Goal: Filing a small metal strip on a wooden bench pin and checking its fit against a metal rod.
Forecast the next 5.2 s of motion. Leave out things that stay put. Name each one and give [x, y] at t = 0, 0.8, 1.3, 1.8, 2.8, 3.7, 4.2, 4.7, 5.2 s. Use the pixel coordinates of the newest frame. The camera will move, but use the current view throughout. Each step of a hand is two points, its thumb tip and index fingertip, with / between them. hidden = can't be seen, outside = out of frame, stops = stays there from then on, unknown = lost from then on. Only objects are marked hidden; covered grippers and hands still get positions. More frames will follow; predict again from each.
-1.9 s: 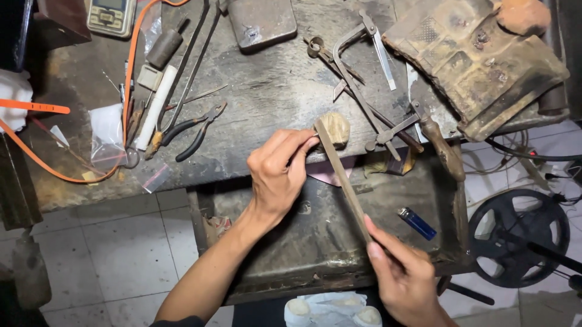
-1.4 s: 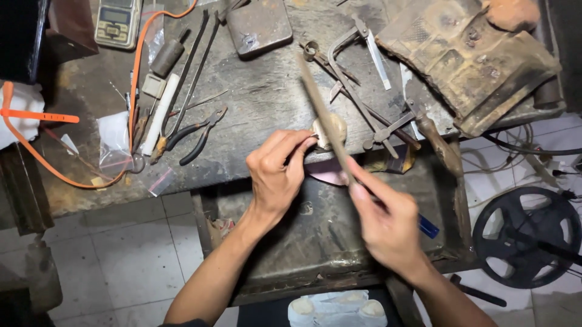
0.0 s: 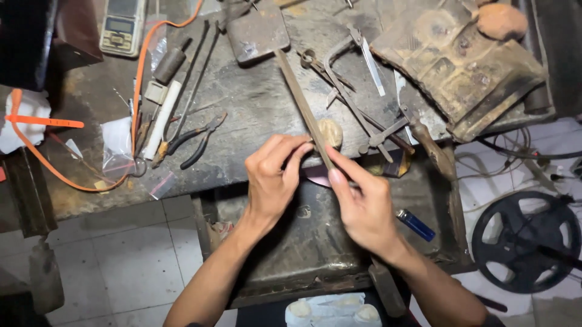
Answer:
long flat hand file: [323, 153] [367, 226] [362, 226] [362, 225] [368, 232] [358, 215] [314, 133] [344, 199] [345, 197]
small silver metal strip: [311, 143] [255, 165] [255, 170] [275, 178] [279, 175] [305, 146] stops
left hand: [307, 144]/[309, 139] [260, 176]/[247, 158] [262, 181]/[246, 164] [275, 188]/[279, 172] [280, 182]/[289, 175] [303, 146]/[306, 144] stops
right hand: [332, 175]/[329, 146] [368, 245]/[374, 226] [361, 237]/[371, 215] [361, 238]/[371, 212] [369, 260]/[375, 235] [370, 242]/[368, 222] [331, 160]/[324, 141] [352, 226]/[352, 201] [354, 221]/[351, 197]

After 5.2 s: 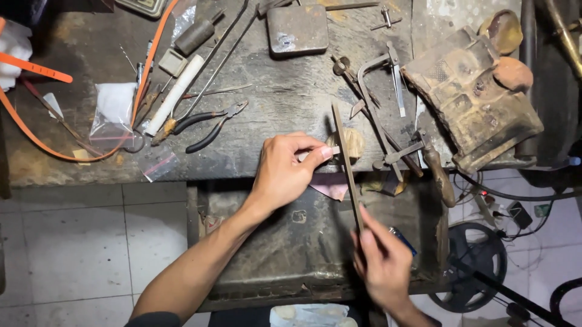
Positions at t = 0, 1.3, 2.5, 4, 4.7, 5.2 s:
long flat hand file: [356, 209] [351, 163] [349, 180] [343, 150] [343, 151] [403, 246]
small silver metal strip: [332, 151] [334, 151] [333, 152] [331, 152] [332, 153] [320, 178]
left hand: [328, 150]/[330, 149] [330, 151]/[331, 151] [329, 151]/[330, 153] [327, 150]/[330, 152] [327, 152]/[330, 154] [315, 177]/[326, 182]
right hand: [364, 234]/[361, 210] [356, 190]/[355, 167] [355, 200]/[353, 178] [348, 172]/[348, 147] [350, 168]/[347, 143] [403, 258]/[412, 242]

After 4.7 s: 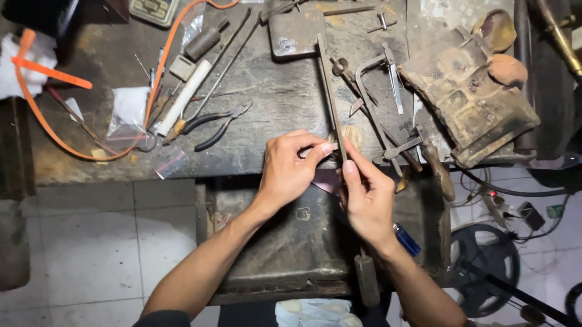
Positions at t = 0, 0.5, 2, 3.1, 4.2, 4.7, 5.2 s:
long flat hand file: [341, 144] [407, 239] [380, 216] [412, 233] [390, 232] [406, 220] [383, 196]
small silver metal strip: [332, 146] [318, 166] [284, 157] [326, 176] [341, 163] [361, 154] [359, 154]
left hand: [327, 146]/[330, 148] [313, 165]/[324, 169] [289, 165]/[292, 141] [318, 173]/[323, 163] [342, 172]/[342, 165] [359, 157]/[360, 156] [359, 157]/[361, 155]
right hand: [349, 160]/[346, 137] [407, 251]/[416, 234] [377, 220]/[388, 205] [326, 188]/[326, 182] [396, 248]/[393, 219] [403, 237]/[411, 217] [379, 217]/[381, 201]

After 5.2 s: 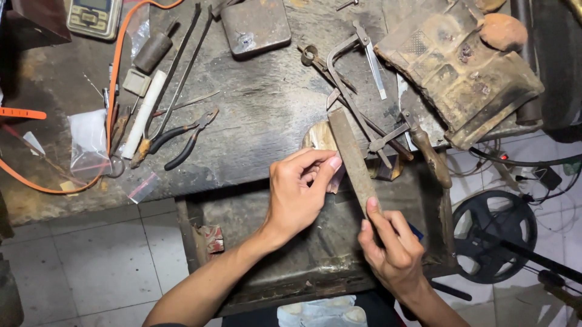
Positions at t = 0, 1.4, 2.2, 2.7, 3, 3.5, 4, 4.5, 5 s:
long flat hand file: [368, 198] [370, 184] [364, 223] [352, 212] [317, 154] [359, 239] [371, 241] [373, 228] [344, 183]
small silver metal strip: [336, 157] [339, 156] [309, 149] [305, 149] [304, 151] [269, 168] [292, 171] [310, 150] [308, 150]
left hand: [336, 161]/[339, 158] [338, 161]/[341, 162] [303, 152]/[308, 147] [300, 149]/[305, 145] [300, 152]/[306, 151] [276, 181]/[265, 159] [290, 174]/[295, 164] [303, 155]/[307, 155] [305, 152]/[312, 153]
right hand: [367, 220]/[368, 203] [368, 211]/[375, 186] [377, 245]/[367, 216] [360, 231]/[354, 203] [330, 165]/[321, 141] [350, 245]/[360, 220] [373, 263]/[372, 240] [380, 259]/[381, 235] [346, 211]/[345, 188]

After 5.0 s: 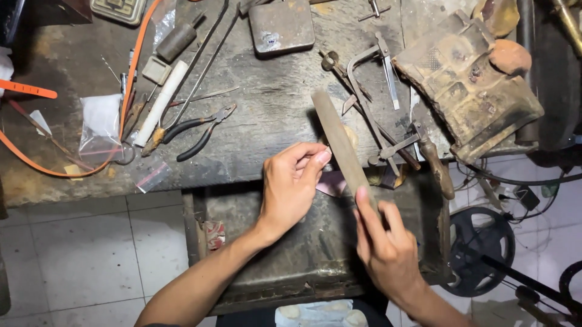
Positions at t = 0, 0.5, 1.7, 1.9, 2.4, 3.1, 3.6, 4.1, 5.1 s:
long flat hand file: [359, 186] [368, 201] [361, 206] [342, 164] [375, 228] [336, 155] [355, 207] [371, 206] [412, 250]
small silver metal strip: [327, 152] [331, 149] [326, 153] [326, 150] [325, 153] [325, 153] [324, 153] [294, 169] [346, 235]
left hand: [325, 153]/[330, 155] [325, 153]/[329, 158] [319, 152]/[323, 154] [319, 150]/[323, 153] [319, 152]/[324, 151] [319, 152]/[324, 151] [319, 152]/[323, 154] [293, 167]/[293, 164] [349, 245]/[341, 241]
right hand: [358, 214]/[360, 192] [363, 228]/[371, 208] [370, 226]/[365, 196] [349, 172]/[341, 147] [391, 252]/[381, 225] [345, 163]/[339, 137] [364, 230]/[358, 205] [365, 236]/[379, 207] [351, 231]/[349, 232]

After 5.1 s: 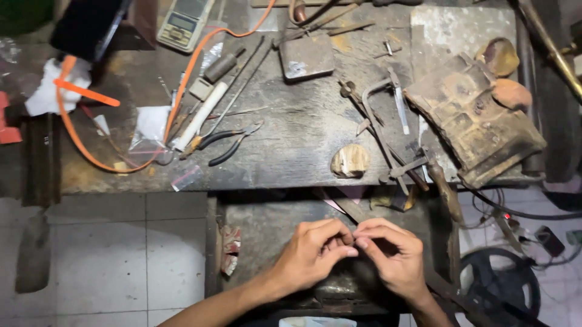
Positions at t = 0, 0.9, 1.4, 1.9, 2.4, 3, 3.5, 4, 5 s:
small silver metal strip: [354, 242] [342, 236] [334, 233] [307, 231] [305, 231] [304, 222] [298, 205] [312, 212] [331, 213]
tapered dark steel rod (ring mandrel): [528, 82] [528, 82] [528, 82] [543, 80] [555, 80] [343, 205] [320, 215] [307, 230] [322, 257]
left hand: [356, 250]/[349, 246] [382, 268]/[390, 268] [334, 236]/[339, 228] [304, 231]/[306, 232] [302, 230]/[305, 227] [294, 219]/[289, 204] [284, 202]/[280, 198] [310, 212]/[309, 200] [329, 244]/[325, 220]
right hand: [359, 238]/[357, 240] [382, 227]/[332, 227] [507, 199]/[503, 204] [537, 161]/[552, 131] [575, 145]/[563, 153] [339, 291]/[336, 278] [314, 280]/[310, 281] [335, 240]/[340, 213] [336, 217]/[331, 212]

